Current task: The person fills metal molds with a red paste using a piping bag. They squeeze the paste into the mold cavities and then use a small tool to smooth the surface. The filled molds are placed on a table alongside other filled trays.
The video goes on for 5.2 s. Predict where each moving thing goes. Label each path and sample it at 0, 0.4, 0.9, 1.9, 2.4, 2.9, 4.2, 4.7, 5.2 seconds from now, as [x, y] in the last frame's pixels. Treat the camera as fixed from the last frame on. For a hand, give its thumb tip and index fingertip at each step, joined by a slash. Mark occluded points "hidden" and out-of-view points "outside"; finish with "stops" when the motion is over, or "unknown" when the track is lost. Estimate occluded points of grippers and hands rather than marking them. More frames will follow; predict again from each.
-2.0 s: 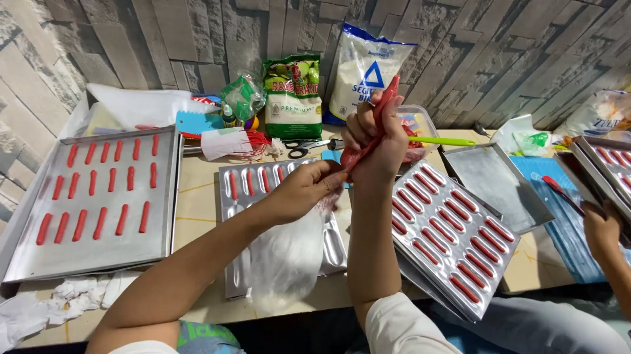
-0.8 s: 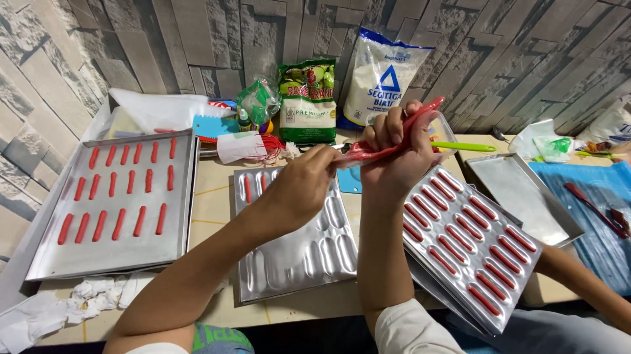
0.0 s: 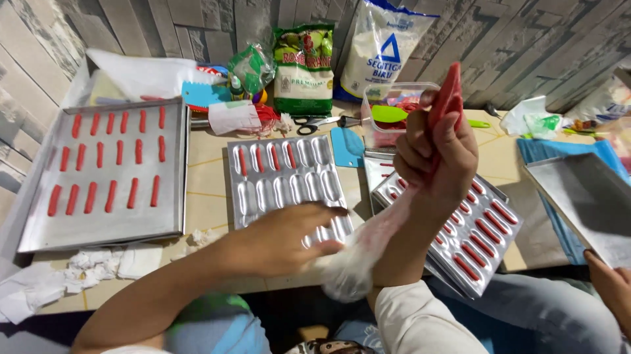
clear piping bag of red paste: [419, 187] [337, 180] [330, 180] [323, 188] [323, 189] [325, 187] [328, 189] [329, 192] [334, 195]
left hand: [340, 247]/[337, 218] [235, 181]/[224, 165] [230, 153]/[237, 155] [248, 198]/[249, 180] [252, 200]/[254, 198] [249, 205]/[247, 200] [247, 209]/[245, 185] stops
right hand: [448, 118]/[423, 107] [332, 133]/[329, 139] [325, 135]/[321, 141] [321, 140]/[323, 134] [320, 140]/[326, 145] [319, 137]/[329, 147] [317, 143]/[324, 155] [319, 147]/[323, 160] [321, 153]/[322, 165]

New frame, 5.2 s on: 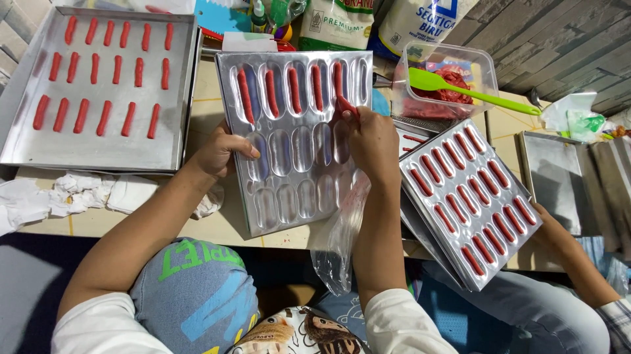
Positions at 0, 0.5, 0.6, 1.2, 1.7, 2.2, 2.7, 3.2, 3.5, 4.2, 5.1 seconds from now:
clear piping bag of red paste: [354, 162] [356, 165] [357, 165] [355, 154] [352, 149] [352, 151] [353, 152] [355, 153] [357, 156] [366, 164] [275, 190]
metal mold tray with oval cavities: [298, 142] [296, 142] [296, 143] [297, 142] [297, 141] [297, 142] [297, 141] [296, 137] [296, 137] [291, 126] [293, 110]
left hand: [253, 160]/[253, 137] [252, 160]/[252, 138] [252, 159]/[252, 138] [248, 157]/[248, 136] [251, 154]/[251, 140] [252, 156]/[252, 143] [252, 154]/[250, 140] [252, 151]/[249, 136] [250, 150]/[248, 133] [249, 145]/[247, 129] [249, 144]/[253, 126]
right hand: [349, 112]/[347, 127] [347, 117]/[350, 135] [344, 119]/[348, 138] [366, 91]/[366, 97] [361, 85]/[361, 98] [362, 91]/[362, 108] [364, 95]/[362, 110] [363, 99]/[361, 113] [363, 100]/[360, 113] [358, 104]/[355, 119] [266, 143]/[273, 146]

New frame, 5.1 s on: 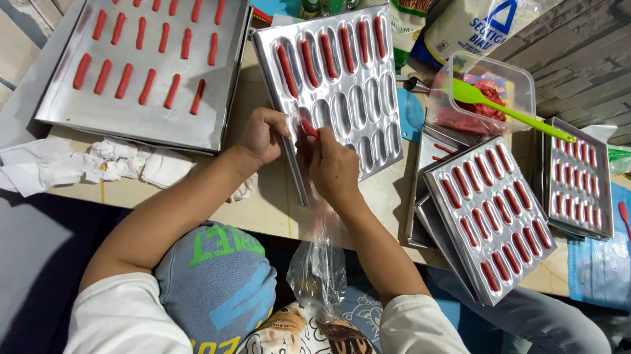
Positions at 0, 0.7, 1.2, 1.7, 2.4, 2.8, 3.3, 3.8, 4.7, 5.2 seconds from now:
clear piping bag of red paste: [314, 187] [312, 189] [313, 194] [316, 195] [327, 202] [330, 204] [348, 202] [369, 134] [397, 144] [396, 145]
metal mold tray with oval cavities: [332, 106] [330, 111] [329, 107] [327, 104] [324, 103] [324, 102] [324, 102] [327, 111] [323, 114] [318, 114]
left hand: [283, 134]/[290, 117] [280, 134]/[289, 108] [277, 130]/[288, 109] [272, 115]/[285, 95] [268, 111]/[280, 96] [266, 112]/[278, 94] [271, 114]/[280, 97] [276, 115]/[288, 102] [263, 118]/[274, 102] [259, 118]/[271, 102]
right hand: [312, 139]/[317, 142] [310, 140]/[315, 147] [310, 143]/[315, 152] [308, 145]/[314, 158] [306, 153]/[314, 167] [306, 156]/[317, 173] [318, 156]/[316, 164] [386, 124]/[391, 96] [397, 118]/[403, 103] [407, 120]/[409, 114]

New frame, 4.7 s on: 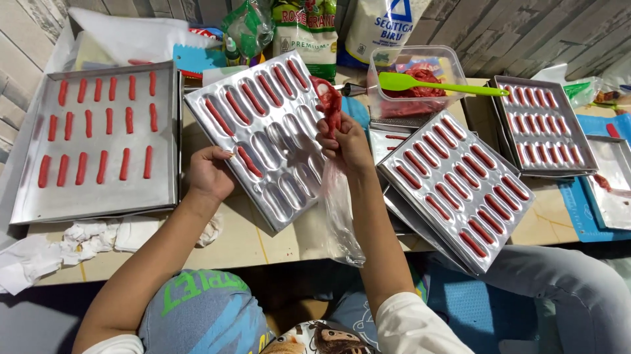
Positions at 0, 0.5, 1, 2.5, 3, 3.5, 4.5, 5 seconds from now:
clear piping bag of red paste: [333, 148] [335, 148] [341, 150] [321, 149] [326, 157] [319, 171] [295, 197] [290, 199]
right hand: [325, 124]/[325, 110] [337, 123]/[336, 118] [358, 108]/[340, 124] [350, 106]/[322, 94] [332, 117]/[326, 119] [328, 143]/[313, 135] [265, 155]/[279, 158] [259, 154]/[274, 159]

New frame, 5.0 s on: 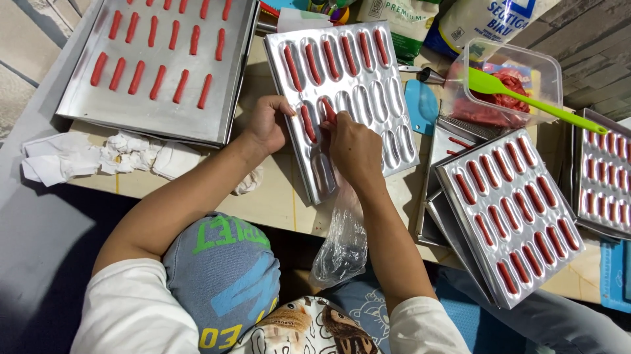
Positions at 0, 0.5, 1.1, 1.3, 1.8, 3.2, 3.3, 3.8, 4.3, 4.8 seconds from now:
clear piping bag of red paste: [341, 179] [342, 178] [347, 183] [348, 184] [353, 188] [373, 195] [379, 192] [358, 178] stops
right hand: [325, 122]/[337, 132] [329, 125]/[340, 137] [338, 133]/[343, 142] [343, 138]/[345, 143] [345, 143]/[345, 147] [344, 157]/[345, 166] [352, 156]/[350, 163] [354, 121]/[355, 120] [352, 116]/[352, 124] [352, 118]/[353, 128]

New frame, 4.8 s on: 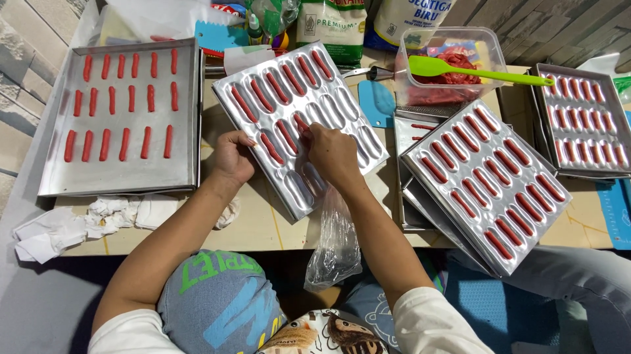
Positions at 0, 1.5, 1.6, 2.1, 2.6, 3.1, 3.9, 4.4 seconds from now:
clear piping bag of red paste: [329, 189] [344, 188] [344, 188] [349, 189] [351, 188] [356, 186] [354, 216] [343, 176]
metal mold tray with oval cavities: [302, 127] [301, 127] [301, 127] [300, 127] [300, 127] [300, 128] [303, 129] [296, 141]
left hand: [244, 145]/[250, 132] [243, 146]/[253, 129] [243, 147]/[252, 129] [242, 147]/[252, 129] [242, 147]/[252, 127] [242, 145]/[252, 128] [240, 132]/[242, 118] [290, 143]/[256, 91]
right hand: [306, 133]/[311, 141] [325, 150]/[318, 151] [326, 152]/[319, 152] [327, 149]/[320, 152] [328, 150]/[322, 153] [329, 154]/[324, 155] [370, 182]/[364, 183] [360, 112]/[344, 115]

